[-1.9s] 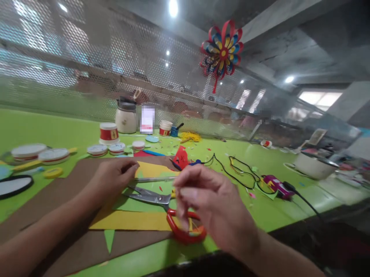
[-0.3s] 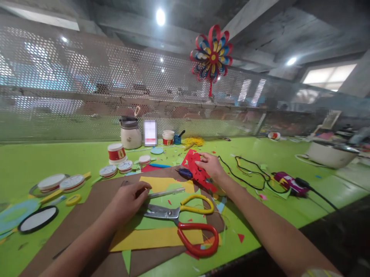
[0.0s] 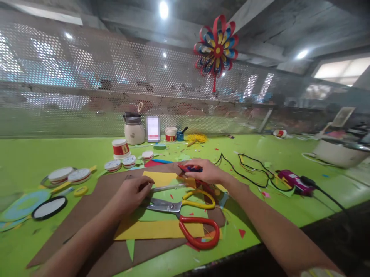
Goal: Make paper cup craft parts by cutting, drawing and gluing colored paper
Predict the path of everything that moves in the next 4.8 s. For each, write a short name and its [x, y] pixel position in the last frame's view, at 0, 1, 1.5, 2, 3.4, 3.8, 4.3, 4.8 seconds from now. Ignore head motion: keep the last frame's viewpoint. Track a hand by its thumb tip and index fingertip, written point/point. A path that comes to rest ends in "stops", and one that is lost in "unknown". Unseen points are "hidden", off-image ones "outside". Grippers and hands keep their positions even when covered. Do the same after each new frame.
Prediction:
red paper sheet with cut-outs: [194, 172] [187, 170] [195, 156] [158, 181] [167, 188] [162, 185] [172, 203] [171, 200]
left hand: [152, 184]/[154, 185] [154, 186]/[155, 188] [154, 186]/[156, 189] [155, 173]/[166, 176] [167, 183]/[165, 186] [158, 179]/[158, 179] [171, 193]/[169, 209] [171, 190]/[168, 199]
right hand: [188, 171]/[184, 166] [199, 173]/[201, 179] [199, 153]/[198, 158] [171, 196]/[171, 200] [183, 184]/[180, 188] [196, 161]/[195, 164] [193, 168]/[191, 171] [192, 183]/[184, 186]

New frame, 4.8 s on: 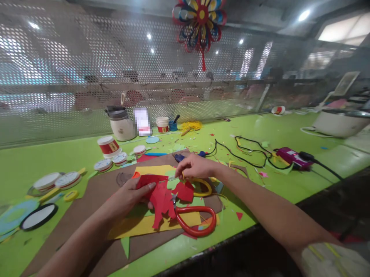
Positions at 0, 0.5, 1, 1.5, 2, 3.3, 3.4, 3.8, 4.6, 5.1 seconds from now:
red paper sheet with cut-outs: [162, 196] [163, 195] [161, 171] [166, 166] [161, 169] [156, 162] [156, 162] [154, 164] [158, 167] [163, 168]
blue hot glue gun: [181, 158] [181, 158] [181, 158] [181, 158] [181, 158] [181, 158] [181, 158] [181, 163] [190, 160] [194, 139]
left hand: [161, 186]/[159, 195] [161, 187]/[161, 194] [160, 170]/[155, 170] [174, 171]/[174, 169] [165, 172]/[166, 171] [154, 166]/[153, 168] [154, 166]/[154, 167] [156, 169]/[149, 169] [159, 171]/[150, 178] [163, 169]/[160, 173]
right hand: [185, 176]/[177, 180] [184, 164]/[177, 167] [180, 164]/[176, 170] [182, 163]/[178, 167] [208, 163]/[195, 160] [178, 169]/[174, 165] [178, 169]/[173, 164] [186, 156]/[185, 156] [194, 167]/[190, 160] [200, 148]/[195, 139]

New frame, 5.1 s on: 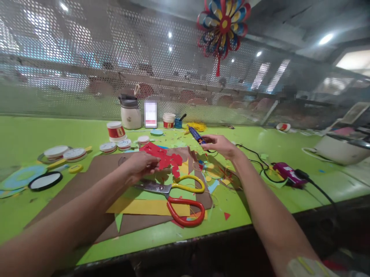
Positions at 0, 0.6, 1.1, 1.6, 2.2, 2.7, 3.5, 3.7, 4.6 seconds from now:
red paper sheet with cut-outs: [164, 158] [173, 166] [173, 170] [169, 171] stops
blue hot glue gun: [197, 137] [178, 154] [174, 161] [173, 164] stops
left hand: [163, 160]/[160, 163] [170, 162]/[169, 167] [155, 172]/[156, 176] unknown
right hand: [201, 147]/[197, 138] [183, 166]/[178, 152] [179, 168]/[174, 155] [179, 177]/[172, 162] [189, 149]/[181, 152] [187, 152]/[183, 152] [158, 127]/[159, 124] [156, 136]/[156, 133] [178, 152]/[175, 149]

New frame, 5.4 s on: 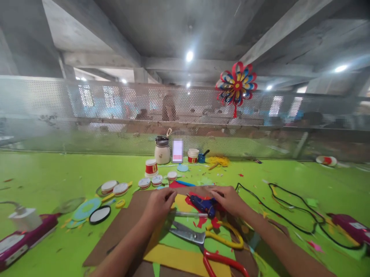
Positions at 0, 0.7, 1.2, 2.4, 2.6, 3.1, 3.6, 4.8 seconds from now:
left hand: [176, 194]/[176, 201] [183, 202]/[181, 210] [184, 203]/[183, 211] [184, 204]/[183, 212] [182, 201]/[181, 209] [173, 191]/[178, 187] [171, 190]/[173, 188] [182, 188]/[178, 197]
right hand: [212, 192]/[208, 195] [186, 171]/[186, 167] [185, 169]/[185, 166] [188, 166]/[188, 162] [193, 169]/[193, 165] [212, 215]/[207, 214] [210, 254]/[205, 242] [213, 209]/[209, 212]

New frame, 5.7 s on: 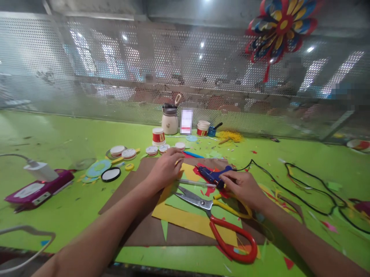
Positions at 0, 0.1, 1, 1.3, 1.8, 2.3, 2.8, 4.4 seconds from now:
left hand: [182, 160]/[188, 160] [183, 161]/[188, 161] [180, 159]/[184, 156] [181, 161]/[184, 159] [184, 166]/[188, 164] [186, 166]/[191, 164] stops
right hand: [222, 177]/[218, 181] [222, 177]/[219, 180] [230, 168]/[228, 170] [230, 169]/[226, 172] [231, 168]/[230, 177] [225, 172]/[221, 174] [227, 170]/[224, 173] [222, 170]/[221, 178]

